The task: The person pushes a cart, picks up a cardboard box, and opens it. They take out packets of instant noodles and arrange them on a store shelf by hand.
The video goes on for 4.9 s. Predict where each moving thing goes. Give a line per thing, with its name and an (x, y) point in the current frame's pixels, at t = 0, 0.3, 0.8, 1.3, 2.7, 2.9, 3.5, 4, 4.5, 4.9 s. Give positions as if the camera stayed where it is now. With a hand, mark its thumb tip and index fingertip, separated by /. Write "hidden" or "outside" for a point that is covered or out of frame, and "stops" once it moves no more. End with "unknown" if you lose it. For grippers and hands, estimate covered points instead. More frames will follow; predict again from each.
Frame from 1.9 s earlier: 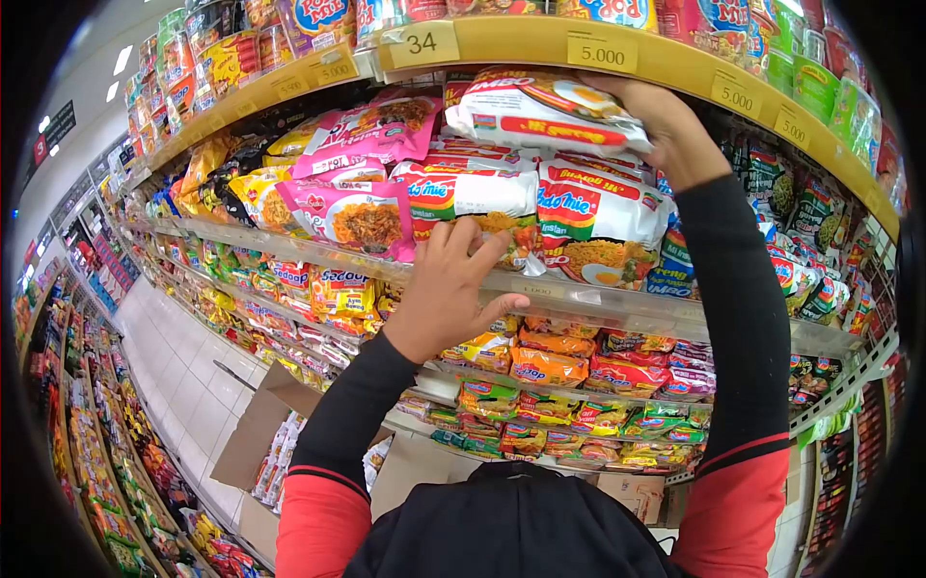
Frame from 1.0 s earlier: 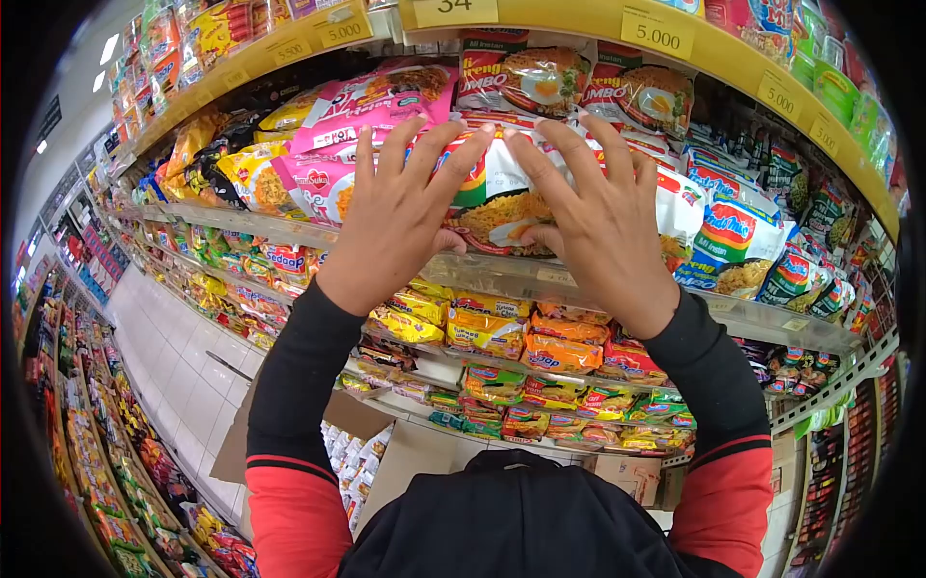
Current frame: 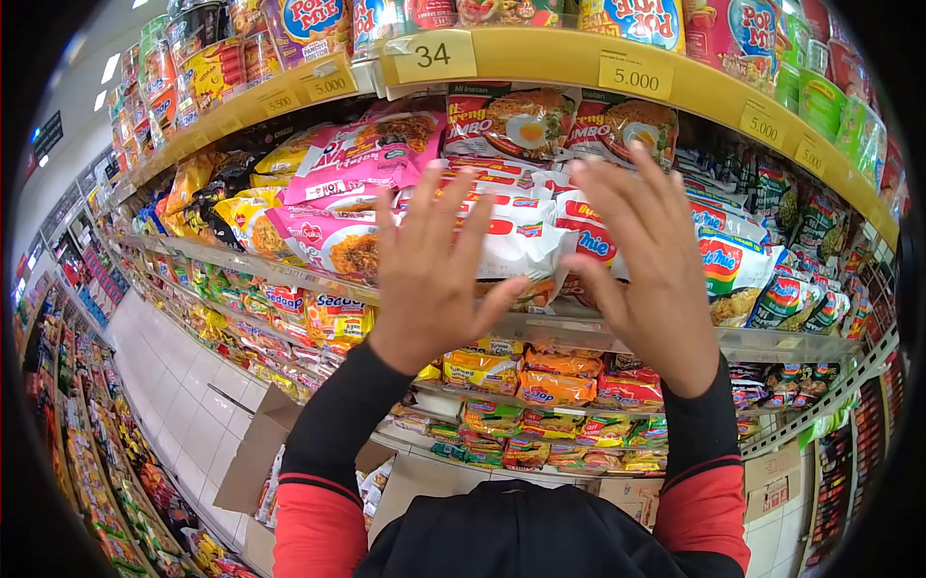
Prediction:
white Indomie Jumbo noodle packet: (485, 249) (498, 254) (498, 251) (465, 258) stops
white Indomie Jumbo noodle packet: (608, 249) (627, 245) (608, 241) (615, 249) (623, 268) stops
white Indomie Jumbo noodle packet: hidden hidden hidden hidden (310, 531) (310, 531) (310, 533) (299, 532) (291, 494) (487, 490)
left hand: (522, 275)/(483, 193) (548, 253)/(517, 190) (547, 255)/(528, 190) (613, 293)/(627, 274) (355, 539)/(336, 530) (386, 553)/(365, 545) (389, 561)/(350, 553) (370, 559)/(351, 551) (283, 511)/(284, 490) (458, 513)/(467, 466)
right hand: (570, 265)/(569, 187) (604, 258)/(622, 184) (616, 255)/(595, 180) (652, 256)/(640, 171) (448, 484)/(436, 481) (395, 503)/(384, 502) (312, 518)/(308, 517) (304, 519)/(300, 522) (345, 513)/(309, 511) (538, 486)/(500, 458)

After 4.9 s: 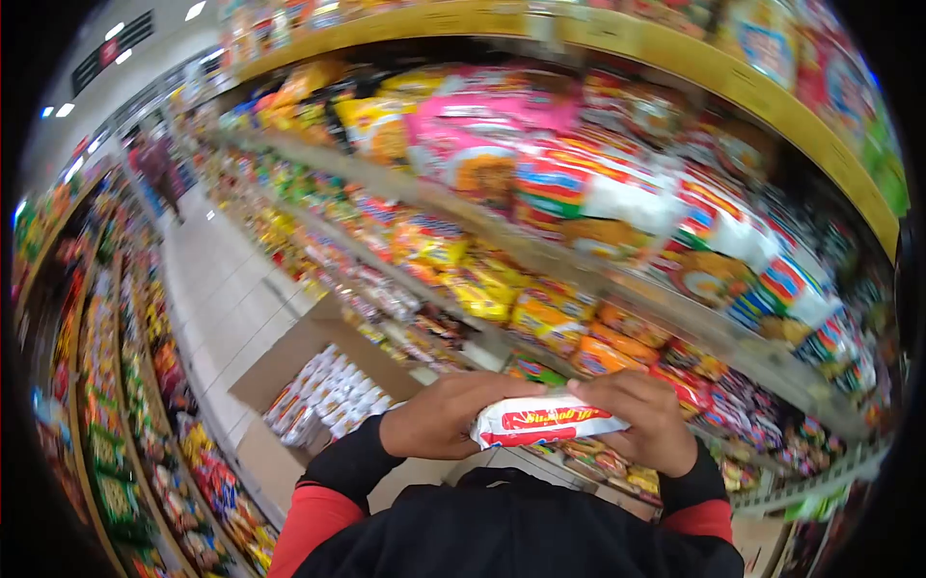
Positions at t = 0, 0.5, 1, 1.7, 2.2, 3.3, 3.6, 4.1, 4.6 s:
white Indomie Jumbo noodle packet: (547, 420) (747, 264) (725, 259) (702, 256) stops
white Indomie Jumbo noodle packet: (327, 456) (327, 456) (327, 456) (327, 456) (327, 456) (294, 436) (323, 404) (585, 334) (645, 109)
left hand: (507, 440)/(541, 387) (700, 320)/(765, 198) (659, 239)/(717, 188) (505, 342)/(426, 220) (377, 500)/(335, 479) (301, 463)/(319, 458) (316, 422)/(320, 407) (452, 416)/(467, 286) (620, 170)/(615, 123)
right hand: (590, 431)/(574, 385) (766, 285)/(775, 235) (733, 267)/(747, 216) (651, 426)/(672, 383) (403, 432)/(392, 424) (316, 431)/(305, 424) (368, 430)/(339, 408) (633, 352)/(646, 290) (675, 90)/(671, 85)

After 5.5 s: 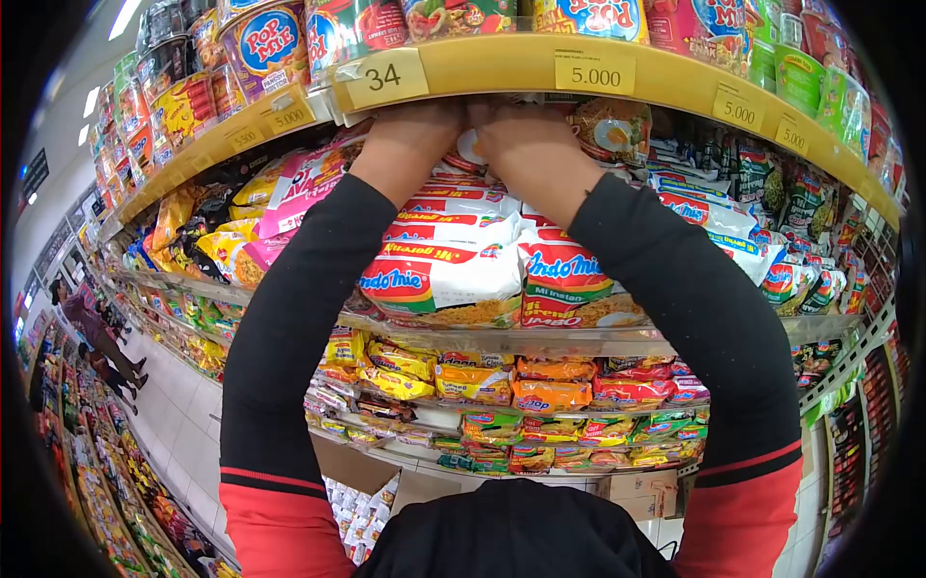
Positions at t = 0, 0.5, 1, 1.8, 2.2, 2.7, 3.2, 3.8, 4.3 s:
white Indomie Jumbo noodle packet: (466, 142) (440, 154) (440, 154) (440, 154) (440, 154) (440, 154) hidden hidden hidden
white Indomie Jumbo noodle packet: (344, 563) (344, 563) (344, 563) (339, 564) (302, 530) (378, 466) (469, 148) (447, 152) (467, 143)
left hand: (438, 117)/(461, 92) (364, 223)/(375, 146) (230, 549)/(210, 539) outside (281, 557)/(304, 542) (323, 501)/(328, 416) (343, 217)/(331, 158) (392, 160)/(386, 128) (295, 253)/(300, 201)
right hand: (491, 145)/(480, 121) (518, 173)/(504, 117) (294, 510)/(267, 489) (350, 550)/(341, 550) (325, 526)/(302, 531) (443, 491)/(416, 446) (514, 129)/(518, 118) (485, 170)/(509, 125) (524, 185)/(536, 138)

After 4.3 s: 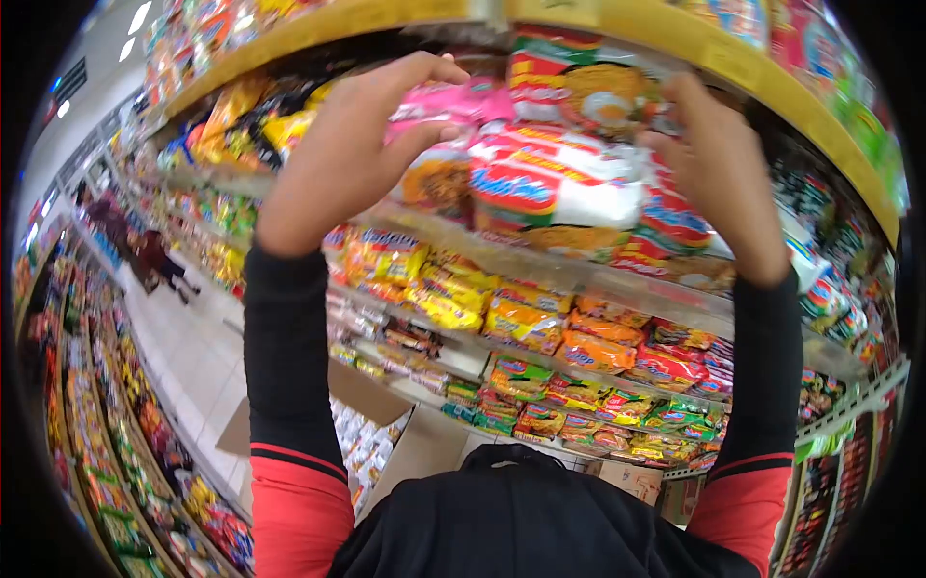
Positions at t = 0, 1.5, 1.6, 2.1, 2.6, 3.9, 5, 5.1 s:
white Indomie Jumbo noodle packet: hidden (302, 460) (297, 460) (318, 408) (495, 299) (582, 85) stops
left hand: (436, 125)/(457, 76) (299, 480)/(287, 473) (297, 479)/(290, 478) (333, 444)/(321, 437) (432, 394)/(396, 297) (538, 110)/(513, 62) (578, 165)/(596, 101) (511, 241)/(502, 145)
right hand: (656, 134)/(673, 98) (483, 258)/(476, 191) (449, 330)/(429, 279) (350, 424)/(347, 413) (489, 355)/(498, 307) (629, 115)/(666, 81) (728, 241)/(745, 178) (743, 306)/(760, 226)

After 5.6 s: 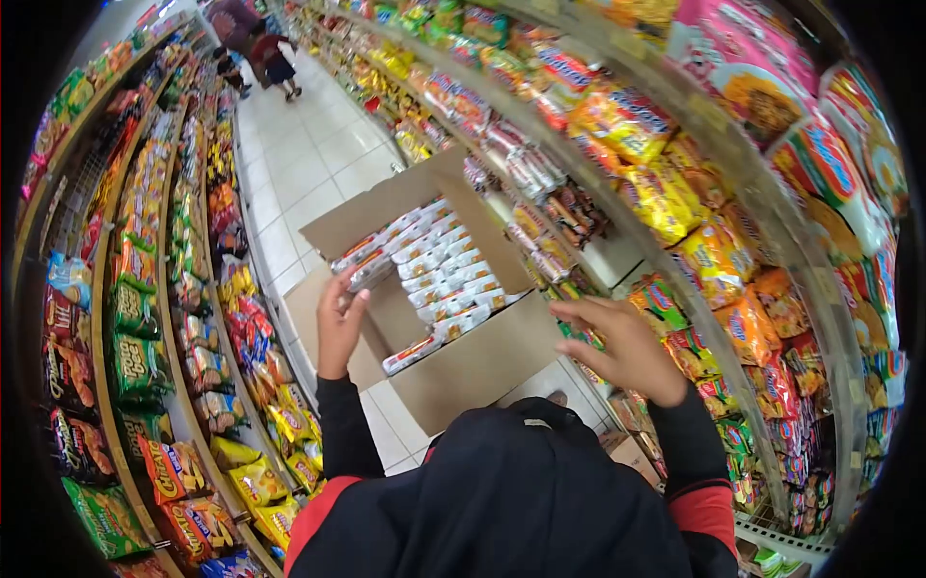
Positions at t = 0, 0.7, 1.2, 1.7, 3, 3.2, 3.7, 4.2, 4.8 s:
white Indomie Jumbo noodle packet: (411, 354) (400, 349) (403, 341) (581, 319) hidden hidden hidden hidden hidden
left hand: (364, 294)/(354, 270) (404, 392)/(381, 342) (357, 347)/(382, 347) (541, 327)/(553, 281) unknown
right hand: (562, 350)/(559, 304) (416, 341)/(412, 338) (430, 353)/(418, 342) (603, 353)/(643, 299) unknown

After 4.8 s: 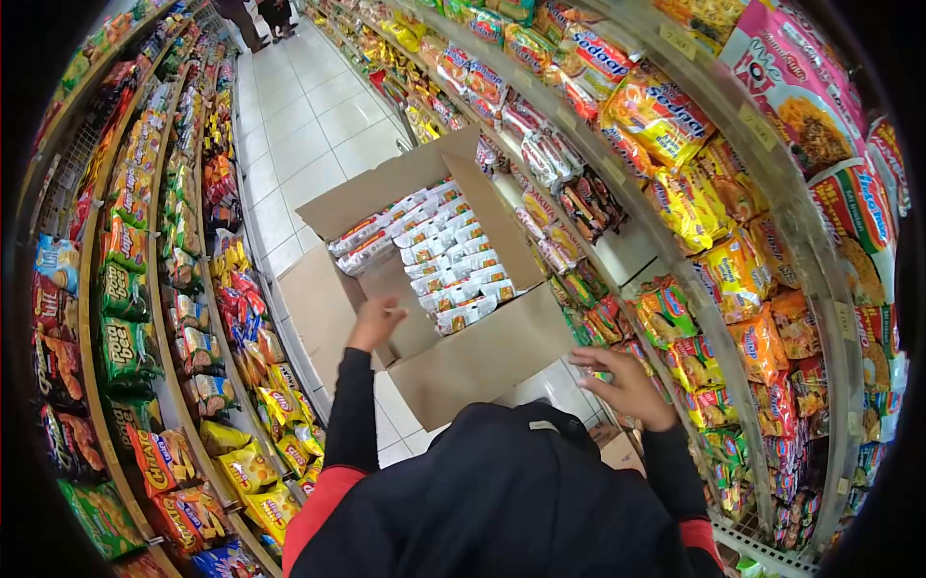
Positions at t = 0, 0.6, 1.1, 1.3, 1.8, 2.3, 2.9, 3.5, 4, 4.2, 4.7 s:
white Indomie Jumbo noodle packet: (365, 253) (376, 264) (630, 300) (726, 353) hidden hidden hidden hidden hidden hidden hidden
left hand: (405, 305)/(396, 296) (366, 277)/(358, 268) (557, 316)/(598, 310) (654, 394)/(719, 341) unknown
right hand: (578, 383)/(576, 349) (591, 400)/(597, 384) (666, 328)/(640, 308) (742, 374)/(739, 337) unknown

